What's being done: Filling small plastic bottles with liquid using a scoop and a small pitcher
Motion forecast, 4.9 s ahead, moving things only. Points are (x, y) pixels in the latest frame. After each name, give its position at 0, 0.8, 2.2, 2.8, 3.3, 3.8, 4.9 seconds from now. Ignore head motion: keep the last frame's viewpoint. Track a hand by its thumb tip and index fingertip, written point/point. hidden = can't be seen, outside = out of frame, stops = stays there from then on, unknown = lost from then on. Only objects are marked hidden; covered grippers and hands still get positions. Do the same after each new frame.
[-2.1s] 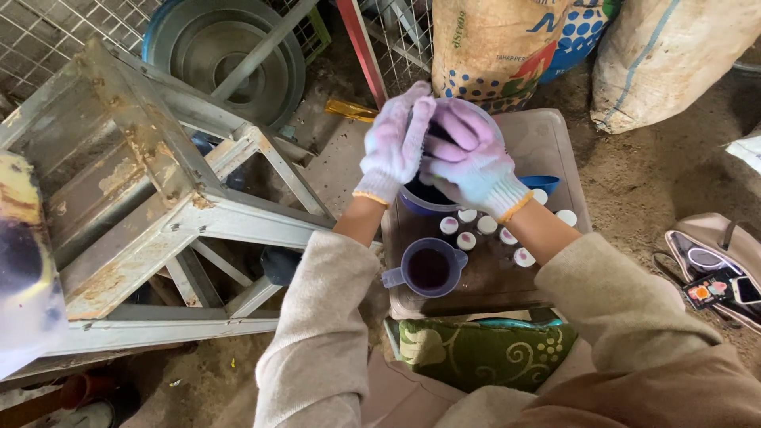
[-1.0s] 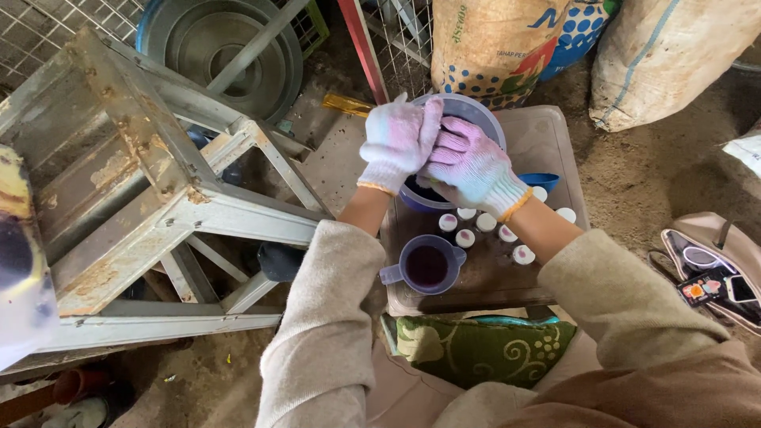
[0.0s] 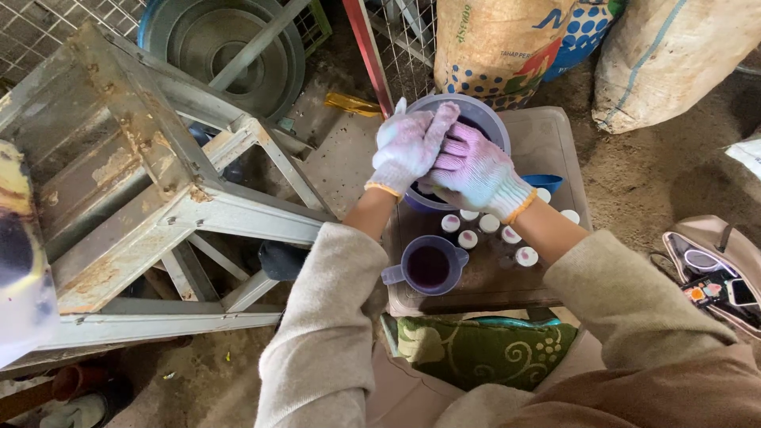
left hand: (455, 112)/(442, 134) (440, 107)/(436, 96) (425, 118)/(409, 104) stops
right hand: (411, 176)/(434, 179) (444, 143)/(443, 133) (443, 143)/(458, 143) (456, 126)/(459, 133) (456, 131)/(460, 118) (442, 147)/(449, 140) (444, 154)/(453, 150)

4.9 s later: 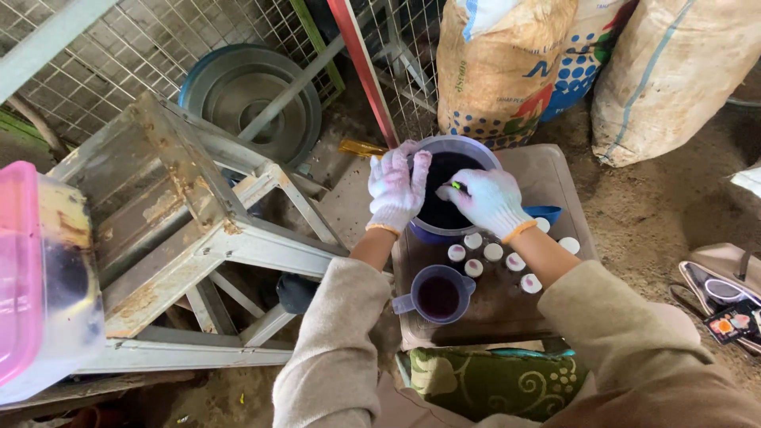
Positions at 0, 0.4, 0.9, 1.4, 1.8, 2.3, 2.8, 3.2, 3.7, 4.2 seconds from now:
right hand: (445, 190)/(453, 185) (448, 167)/(456, 167) (443, 175)/(449, 171) (441, 180)/(449, 184) (444, 182)/(455, 181) (447, 172)/(452, 172) (441, 182)/(446, 184) (440, 184)/(449, 188) (444, 185)/(448, 183) (452, 176)/(452, 170)

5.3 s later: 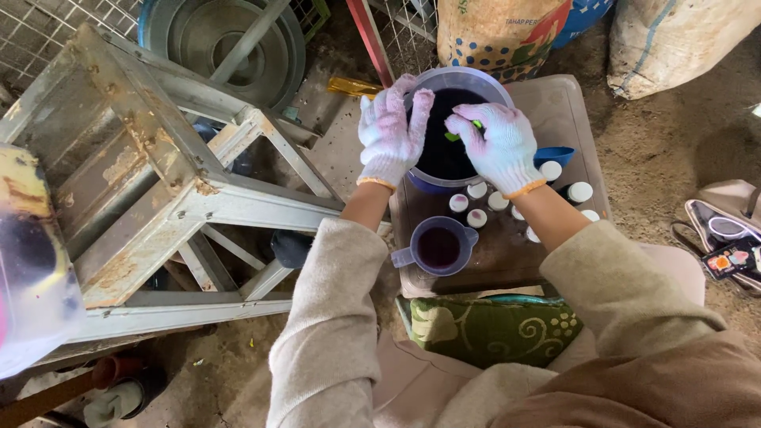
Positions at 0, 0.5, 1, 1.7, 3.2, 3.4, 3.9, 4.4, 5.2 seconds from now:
green plastic ladle: (455, 134) (469, 127) (456, 136) (456, 136) (456, 136) (456, 136) (468, 120) (468, 117) (451, 134)
right hand: (452, 119)/(454, 113) (449, 122)/(451, 117) (448, 121)/(451, 118) (448, 121)/(450, 122) (450, 121)/(452, 118) (448, 121)/(450, 119) (457, 121)/(453, 100) (472, 119)/(452, 105) (448, 130)/(445, 112)

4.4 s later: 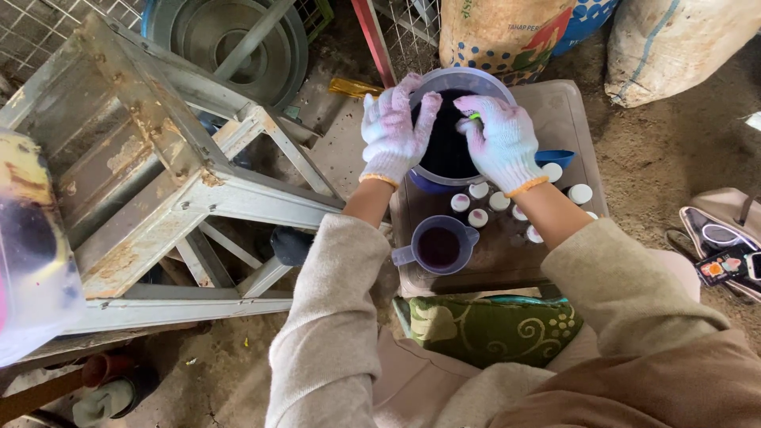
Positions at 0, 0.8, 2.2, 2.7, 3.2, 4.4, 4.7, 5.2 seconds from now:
green plastic ladle: (472, 117) (456, 133) (472, 120) (462, 129) (459, 143) (513, 106) (553, 78) (571, 67)
left hand: (434, 98)/(418, 81) (434, 94)/(418, 79) (434, 99)/(417, 83) (435, 98)/(416, 80) (434, 96)/(417, 82) (419, 93)/(421, 79) (427, 99)/(419, 80) (429, 100)/(417, 80)
right hand: (476, 119)/(458, 104) (453, 129)/(450, 112) (461, 119)/(461, 111) (448, 123)/(457, 119) (454, 112)/(465, 128) (617, 62)/(619, 58) (699, 36)/(704, 27) (739, 46)/(722, 12)

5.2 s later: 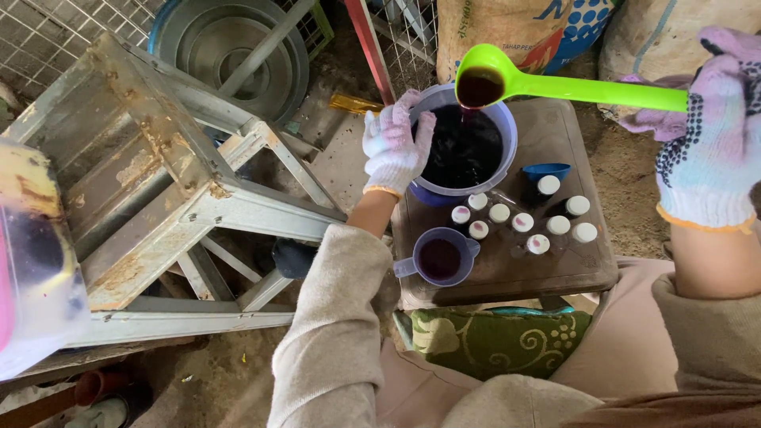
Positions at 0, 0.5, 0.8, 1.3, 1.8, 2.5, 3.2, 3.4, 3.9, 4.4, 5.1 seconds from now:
green plastic ladle: (565, 88) (565, 102) (532, 118) (500, 128) (486, 145) (478, 99) (478, 100) (475, 104) (471, 107) (475, 108) (475, 113)
left hand: (429, 118)/(418, 99) (438, 117)/(424, 90) (435, 109)/(432, 104) (427, 103)/(437, 96) (442, 112)/(436, 82) (444, 111)/(434, 85) (444, 111)/(435, 75) (440, 101)/(436, 82) (441, 104)/(428, 109) (429, 104)/(417, 108) (434, 109)/(422, 114)
right hand: (721, 70)/(703, 38) (661, 109)/(654, 87) (593, 138)/(575, 134) (534, 173)/(534, 146) (493, 155)/(492, 140) (464, 79)/(475, 86) (456, 97)/(471, 104) (455, 103)/(468, 106) (458, 111)/(470, 110) (458, 110)/(473, 111) (457, 113)/(477, 119)

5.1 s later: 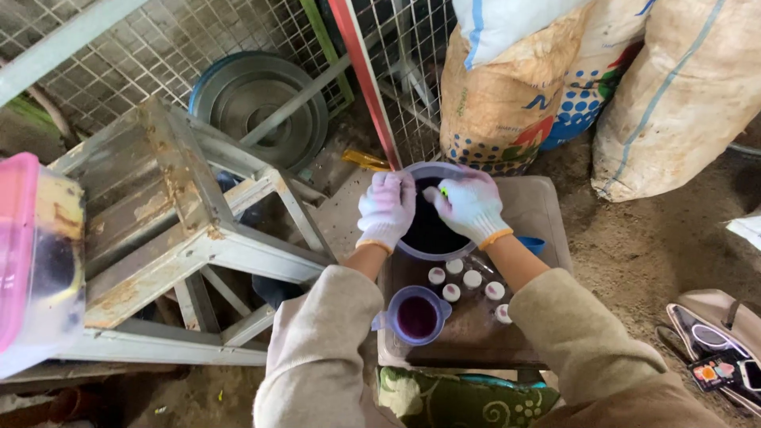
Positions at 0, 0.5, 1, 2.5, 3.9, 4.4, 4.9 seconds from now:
green plastic ladle: (444, 191) (439, 202) (439, 196) (439, 204) (441, 210) (434, 208) (443, 197)
left hand: (410, 184)/(401, 186) (411, 178)/(405, 183) (417, 185)/(410, 178) (418, 184)/(411, 174) (415, 178)/(411, 167) stops

